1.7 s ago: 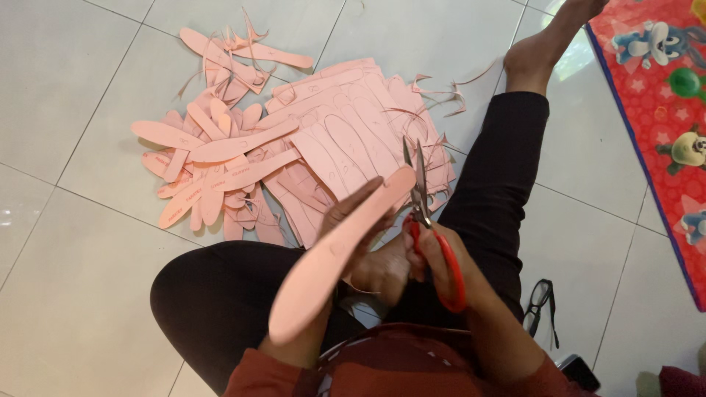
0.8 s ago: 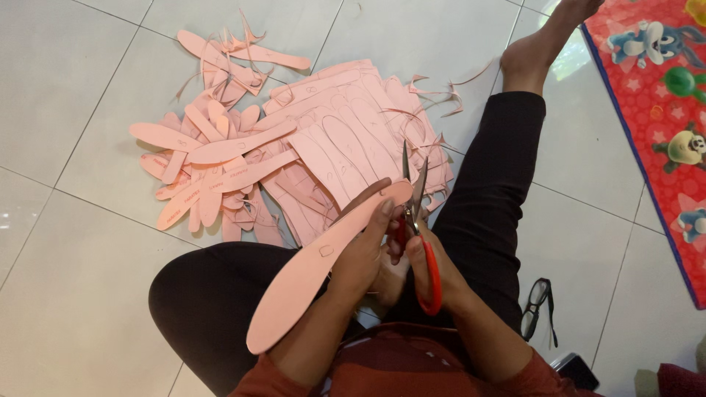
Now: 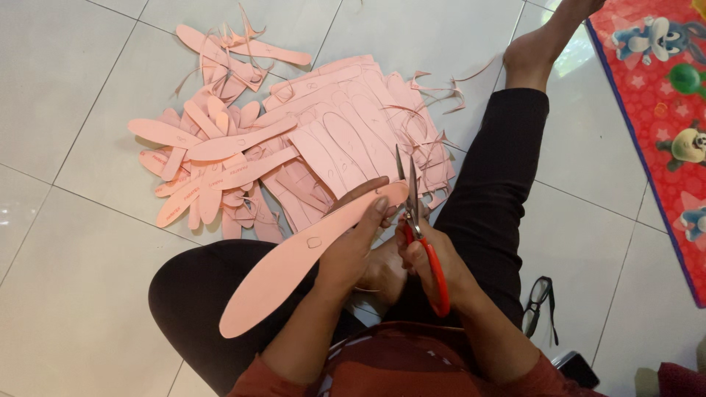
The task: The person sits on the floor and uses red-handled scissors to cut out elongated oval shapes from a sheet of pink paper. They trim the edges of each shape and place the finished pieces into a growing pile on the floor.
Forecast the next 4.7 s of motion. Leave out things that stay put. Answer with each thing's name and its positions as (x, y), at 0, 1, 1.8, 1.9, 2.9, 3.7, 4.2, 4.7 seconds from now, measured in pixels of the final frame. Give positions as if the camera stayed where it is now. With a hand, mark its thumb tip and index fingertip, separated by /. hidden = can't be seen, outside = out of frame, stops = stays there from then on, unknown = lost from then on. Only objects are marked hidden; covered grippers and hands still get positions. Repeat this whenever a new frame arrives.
red-handled scissors: (416, 227) (405, 232) (406, 233) (407, 233) (406, 239) (402, 220) (416, 213) (416, 212)
pink paper oval cutout: (309, 248) (276, 214) (274, 201) (273, 196) (281, 138) (263, 216) (246, 185) (253, 192)
pink paper strip with traced oval: hidden hidden hidden hidden (371, 221) (371, 221) (371, 221) (388, 210)
left hand: (381, 200)/(389, 192) (381, 197)/(358, 161) (384, 201)/(368, 169) (383, 200)/(365, 165) (369, 198)/(353, 162) (349, 182)/(347, 178) (305, 153)/(296, 139) (384, 221)/(375, 204)
right hand: (417, 243)/(396, 241) (402, 253)/(382, 227) (406, 251)/(402, 210) (405, 251)/(402, 212) (400, 252)/(409, 263) (401, 231)/(392, 244) (412, 220)/(399, 237) (411, 218)/(400, 232)

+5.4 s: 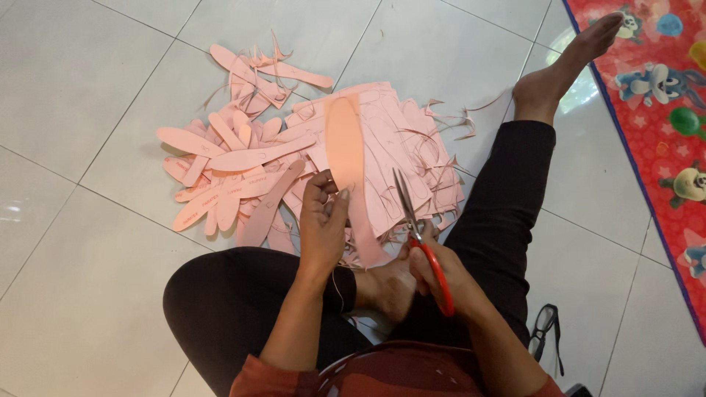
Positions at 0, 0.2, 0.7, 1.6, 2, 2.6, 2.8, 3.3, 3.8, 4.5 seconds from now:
red-handled scissors: (417, 237) (471, 218) (417, 238) (416, 246) (420, 251) (421, 251) (415, 251) (421, 245) (421, 244) (421, 235)
pink paper strip with traced oval: (352, 182) (338, 185) (394, 230) (395, 249) (399, 256) (403, 251) (395, 261) (399, 278) (396, 278) (387, 276)
left hand: (345, 189)/(338, 173) (336, 192)/(330, 175) (386, 228)/(355, 173) (386, 226)/(369, 189) (391, 229)/(373, 192) (389, 225)/(372, 190) (382, 215)/(366, 187) (392, 230)/(378, 196) (390, 229)/(377, 197) (390, 227)/(384, 194)
right hand: (419, 248)/(407, 253) (460, 226)/(443, 237) (406, 252)/(394, 224) (406, 267)/(400, 228) (411, 260)/(422, 215) (409, 262)/(404, 246) (413, 263)/(422, 223) (409, 257)/(400, 235) (415, 258)/(406, 252) (410, 247)/(401, 235)

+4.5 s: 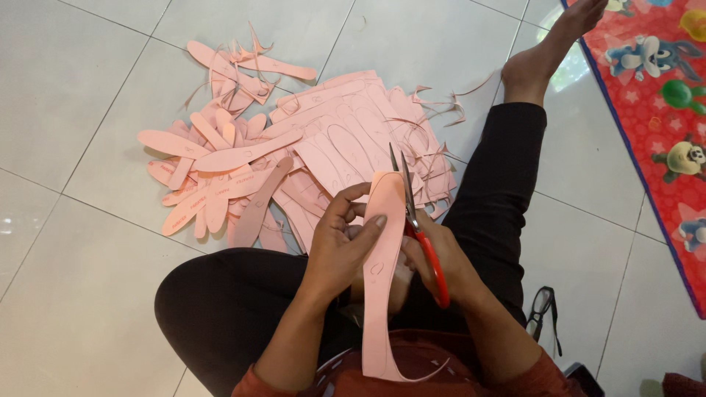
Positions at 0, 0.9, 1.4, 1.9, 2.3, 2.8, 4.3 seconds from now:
red-handled scissors: (415, 225) (421, 230) (422, 227) (409, 218) (411, 218) (411, 229) (409, 242)
pink paper strip with traced oval: (378, 270) (366, 278) (345, 270) (317, 232) (313, 238) (293, 223) (282, 174)
left hand: (383, 219)/(374, 186) (381, 228)/(379, 195) (363, 224)/(368, 188) (371, 204)/(380, 193) (368, 209)/(371, 186) (354, 201)/(355, 181) (375, 205)/(381, 207)
right hand: (404, 238)/(395, 226) (412, 249)/(397, 207) (418, 250)/(410, 251) (399, 228)/(385, 237) (410, 234)/(387, 228) (409, 240)/(394, 247) (407, 258)/(401, 253)

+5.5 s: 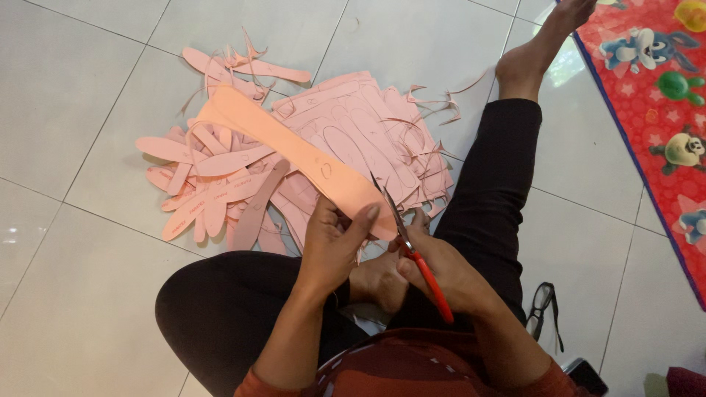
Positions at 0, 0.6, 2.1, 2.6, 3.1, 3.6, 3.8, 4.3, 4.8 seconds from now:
red-handled scissors: (407, 244) (406, 244) (401, 228) (404, 228) (406, 231) (409, 231) (411, 233) stops
pink paper strip with traced oval: (309, 161) (305, 157) (376, 261) (389, 275) (380, 283) (387, 284) (383, 287) (365, 290) (367, 293)
left hand: (371, 207)/(364, 200) (367, 204)/(360, 199) (371, 214)/(363, 186) (383, 221)/(374, 195) (380, 225)/(373, 197) (385, 225)/(378, 199) (385, 226)/(379, 200) (380, 231)/(378, 200) (386, 236)/(387, 205)
right hand: (398, 259)/(399, 241) (400, 256)/(414, 267) (398, 247)/(385, 235) (397, 247)/(393, 243) (398, 255)/(398, 242) (402, 248)/(400, 245) (403, 248)/(402, 249) (408, 257)/(398, 238) (414, 259)/(398, 236)

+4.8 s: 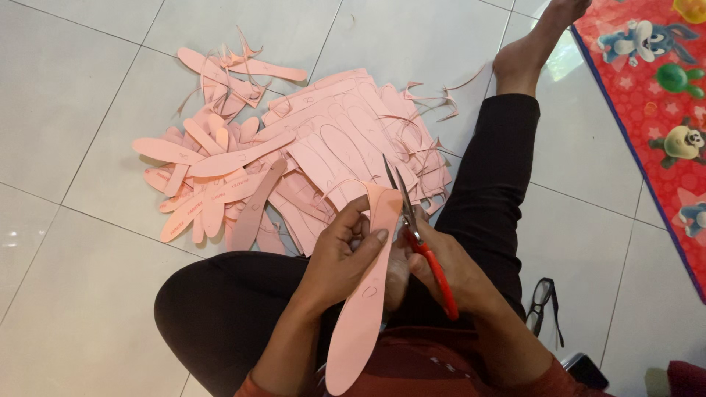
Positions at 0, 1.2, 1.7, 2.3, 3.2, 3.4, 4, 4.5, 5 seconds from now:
red-handled scissors: (415, 232) (417, 237) (419, 235) (409, 224) (407, 239) (407, 236) (409, 240) (411, 248) (410, 246)
pink paper strip with traced oval: (366, 291) (352, 289) (322, 280) (307, 243) (289, 188) (288, 184) (288, 172) (290, 161) (297, 152)
left hand: (384, 234)/(385, 203) (379, 235)/(381, 202) (355, 220)/(369, 207) (380, 203)/(386, 196) (367, 199)/(356, 179) (379, 202)/(365, 183) (379, 210)/(359, 174) (373, 216)/(353, 170) (371, 220)/(349, 169)
right hand: (412, 257)/(397, 234) (413, 259)/(414, 255) (417, 250)/(420, 261) (403, 245)/(386, 224) (407, 259)/(405, 258) (402, 259)/(392, 241) (409, 261)/(402, 217) (411, 268)/(411, 236) (409, 268)/(420, 276)

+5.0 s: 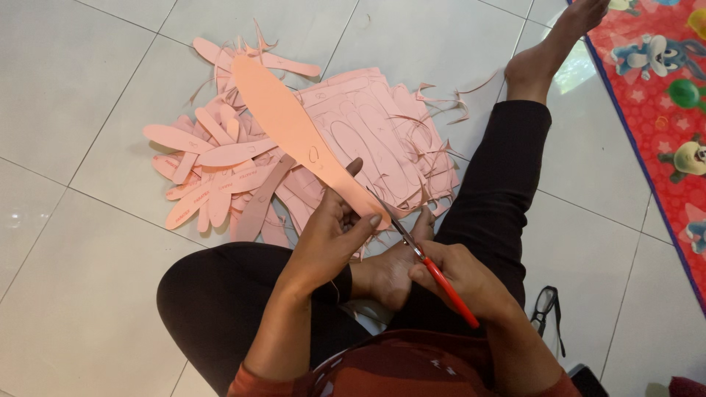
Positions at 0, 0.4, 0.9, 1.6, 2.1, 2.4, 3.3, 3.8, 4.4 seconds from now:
pink paper strip with traced oval: (307, 146) (312, 139) (346, 130) (339, 127) (333, 130) (366, 151) (354, 158) (383, 184) (378, 179)
left hand: (377, 218)/(357, 166) (375, 209)/(349, 162) (381, 205)/(351, 165) (377, 202)/(349, 162) (362, 191)/(341, 161) (385, 211)/(366, 178) (367, 196)/(347, 169) (388, 213)/(371, 185) (387, 206)/(370, 181)
right hand: (412, 268)/(422, 277) (411, 261)/(421, 276) (409, 263)/(408, 259) (408, 258)/(414, 270) (404, 258)/(417, 273) (407, 266)/(394, 232) (400, 260)/(400, 258) (407, 251)/(406, 208) (411, 248)/(418, 206)

